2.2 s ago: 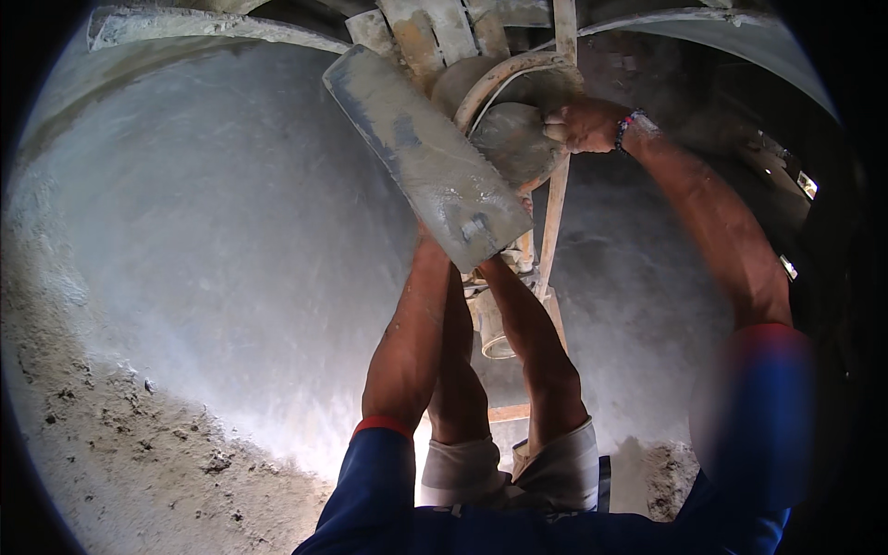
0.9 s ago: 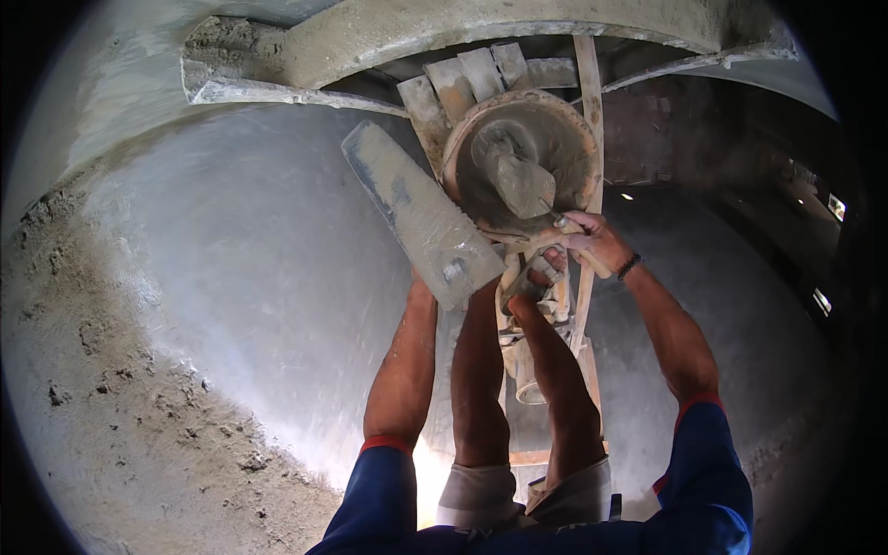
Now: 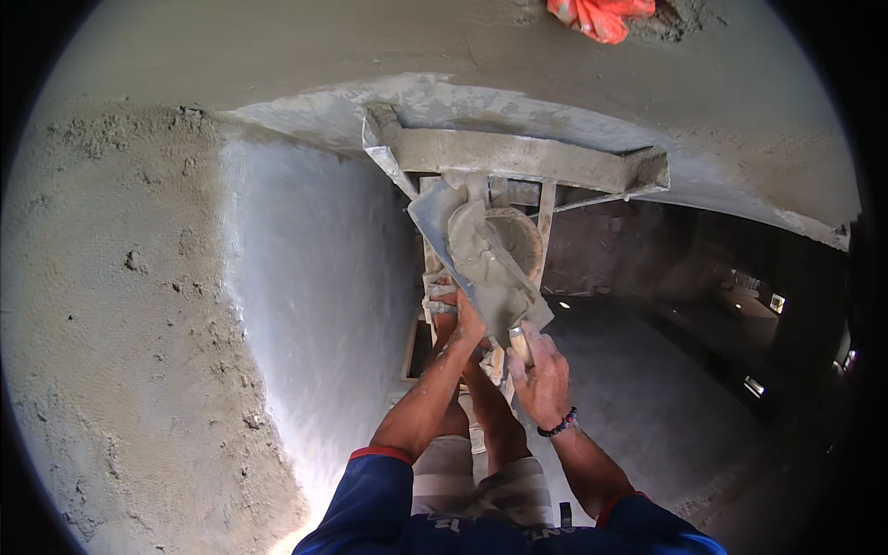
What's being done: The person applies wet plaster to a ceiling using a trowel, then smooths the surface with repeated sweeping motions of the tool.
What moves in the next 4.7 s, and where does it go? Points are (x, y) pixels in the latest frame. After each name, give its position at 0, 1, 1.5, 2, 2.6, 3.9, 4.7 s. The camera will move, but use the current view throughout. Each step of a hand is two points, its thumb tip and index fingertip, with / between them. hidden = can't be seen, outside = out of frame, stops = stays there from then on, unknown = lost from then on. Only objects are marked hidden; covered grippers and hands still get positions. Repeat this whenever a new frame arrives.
long rectangular finishing trowel: (475, 261) (463, 280) (394, 257) (418, 237) (443, 124) (435, 111) (428, 121)
small wooden-handled scooping trowel: (508, 316) (610, 309) (523, 290) (513, 305) (445, 261) stops
round plaster bucket: (508, 247) (508, 247) (508, 247) (508, 247) (508, 247) (501, 272) (466, 254)
left hand: (485, 290)/(487, 273) (447, 304)/(449, 286) (405, 277)/(395, 256) (460, 255)/(427, 234) (472, 123)/(451, 109) (446, 124)/(445, 111) (443, 129)/(443, 116)
right hand: (516, 357)/(528, 326) (589, 386)/(595, 342) (515, 301)/(510, 297) (527, 307)/(524, 292) (559, 364)/(556, 346) (527, 251)/(519, 238) (500, 245)/(504, 226)

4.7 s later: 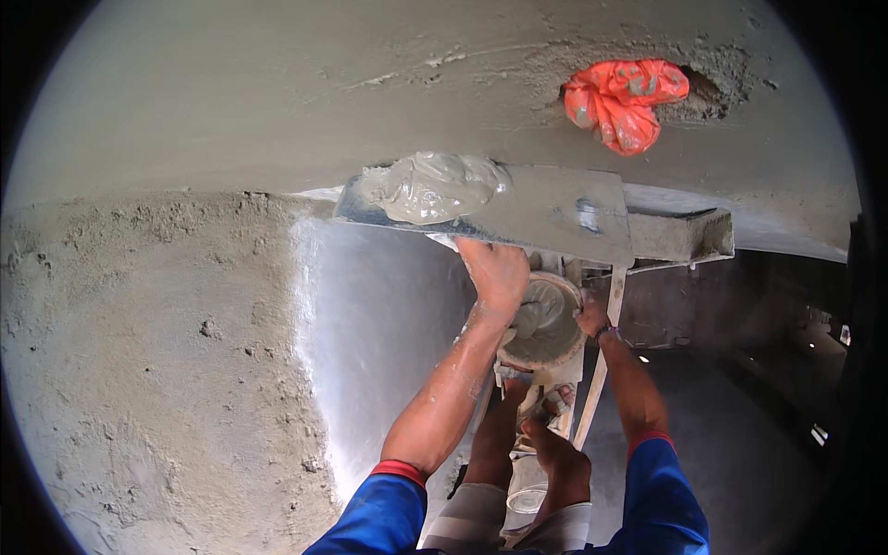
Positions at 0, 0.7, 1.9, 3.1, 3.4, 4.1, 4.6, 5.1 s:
long rectangular finishing trowel: (486, 208) (476, 180) hidden (565, 98) (509, 69) hidden (644, 47) hidden
left hand: (501, 216)/(501, 202) (476, 193)/(475, 193) unknown
right hand: (574, 310)/(579, 290) (622, 368)/(634, 339) (665, 402)/(672, 380) (599, 191)/(612, 158) (564, 136)/(580, 110) unknown

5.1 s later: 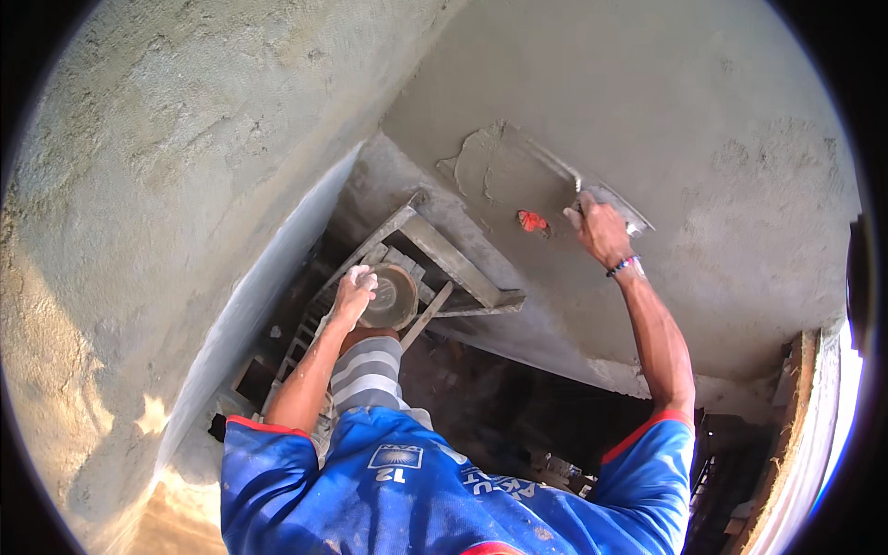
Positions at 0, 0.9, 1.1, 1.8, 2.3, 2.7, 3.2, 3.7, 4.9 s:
long rectangular finishing trowel: (583, 183) (547, 187) (614, 169) (557, 237) (699, 229) (523, 225) (636, 185) (764, 211) (799, 152)
left hand: (373, 278)/(368, 270) (362, 282)/(358, 276) (369, 276)/(366, 269) (358, 286)/(355, 279) (353, 279)/(351, 274) (333, 296)/(330, 292) (355, 275)/(351, 269) (341, 275)/(339, 270) (390, 268)/(390, 265)
right hand: (570, 214)/(586, 210) (536, 214)/(550, 215) (593, 201)/(611, 207) (546, 259)/(558, 258) (666, 258)/(675, 262) (515, 249)/(522, 241) (615, 214)/(624, 220) (731, 236)/(726, 245) (785, 168)/(796, 181)

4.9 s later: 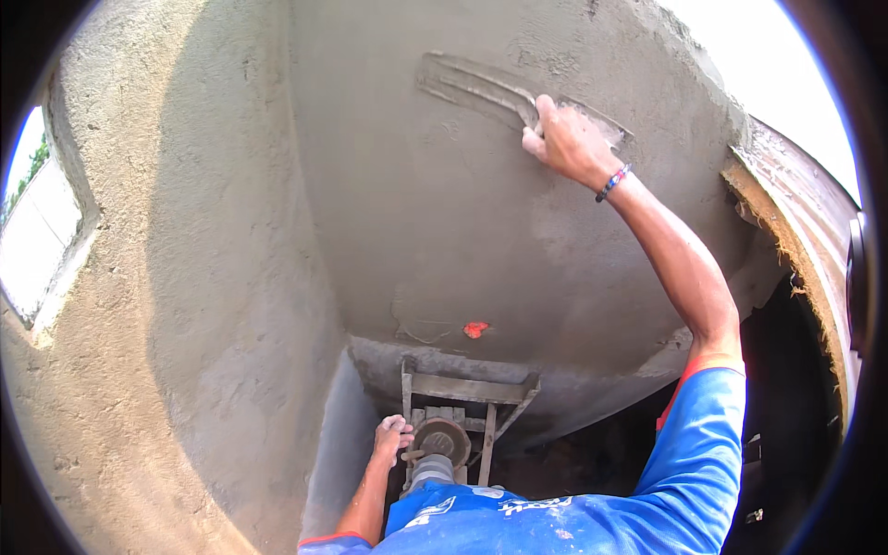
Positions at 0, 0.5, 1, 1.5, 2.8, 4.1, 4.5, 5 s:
long rectangular finishing trowel: (524, 103) (654, 85) (471, 147) (527, 137) (463, 272) (420, 339) (438, 352) (496, 362)
left hand: (400, 420)/(402, 418) (382, 430)/(384, 427) (398, 426)/(399, 423) (372, 474)/(373, 473) (397, 461)/(397, 459) (371, 500)/(368, 498) (370, 485)/(367, 484) (373, 495)/(370, 494)
right hand: (527, 130)/(548, 120) (647, 92)/(666, 91) (485, 158)/(493, 139) (553, 164)/(562, 143) (468, 280)/(462, 267) (422, 352)/(427, 341) (440, 360)/(437, 351) (489, 368)/(489, 362)

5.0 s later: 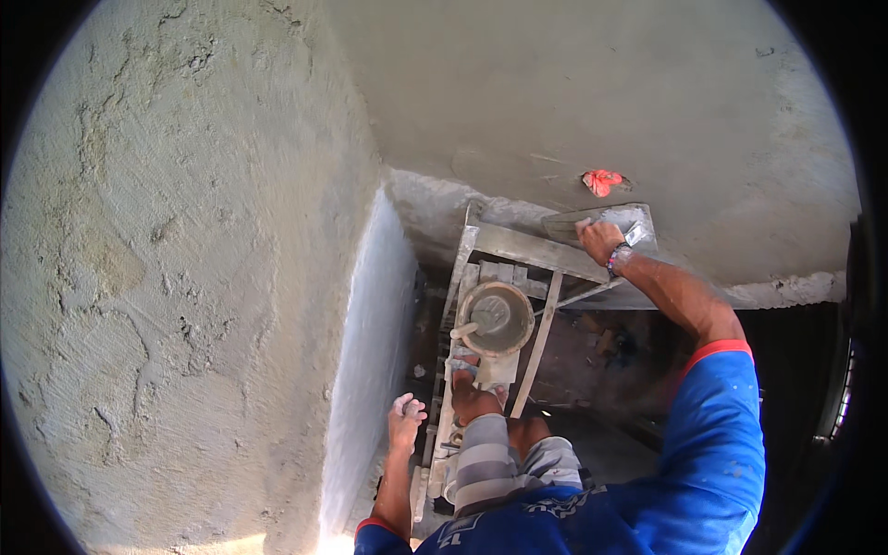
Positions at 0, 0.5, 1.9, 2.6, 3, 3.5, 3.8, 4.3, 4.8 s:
long rectangular finishing trowel: (598, 229) (570, 301) hidden hidden hidden hidden (711, 27) hidden (679, 64)
left hand: (415, 401)/(411, 395) (426, 384)/(421, 376) (440, 444)/(422, 409) (502, 450)/(495, 418) (530, 421)/(529, 385) (526, 413)/(521, 377) (596, 431)/(610, 395) (527, 414)/(522, 380) (498, 436)/(494, 408)
right hand: (587, 236)/(588, 226) (585, 290)/(570, 301) unknown

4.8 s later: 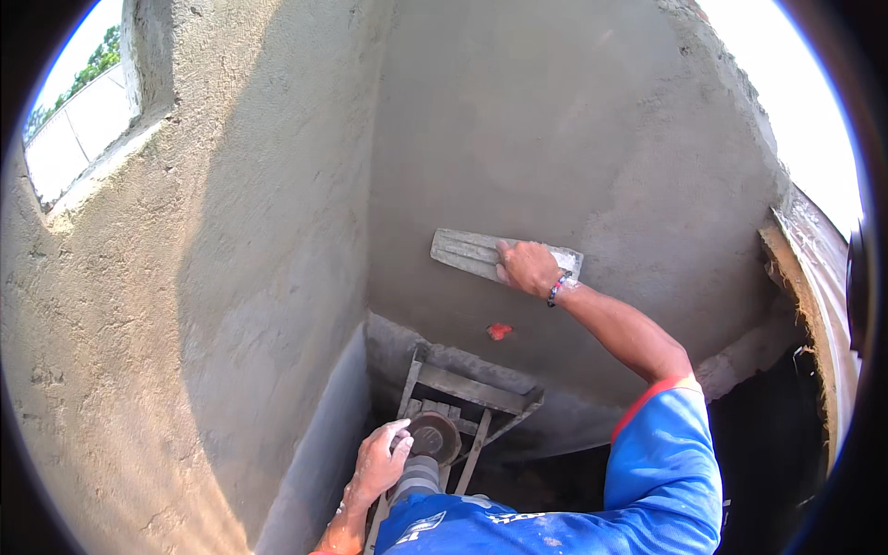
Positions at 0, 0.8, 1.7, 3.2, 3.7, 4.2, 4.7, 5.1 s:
long rectangular finishing trowel: (506, 259) (528, 280) (553, 191) (499, 274) (605, 106) (498, 271) (664, 110) (503, 310)
left hand: (407, 440)/(405, 422) (440, 424)/(440, 405) (433, 433)/(436, 415) (451, 446)/(455, 424) (408, 436)/(406, 420) (418, 422)/(417, 401) (411, 424)/(410, 405) (418, 435)/(418, 415)
right hand: (509, 253)/(513, 242) (528, 290)/(532, 276) (561, 211)/(577, 198) (504, 279)/(502, 272) (603, 113)/(618, 104) (499, 275)/(500, 267) (652, 87)/(661, 81) (502, 318)/(504, 308)

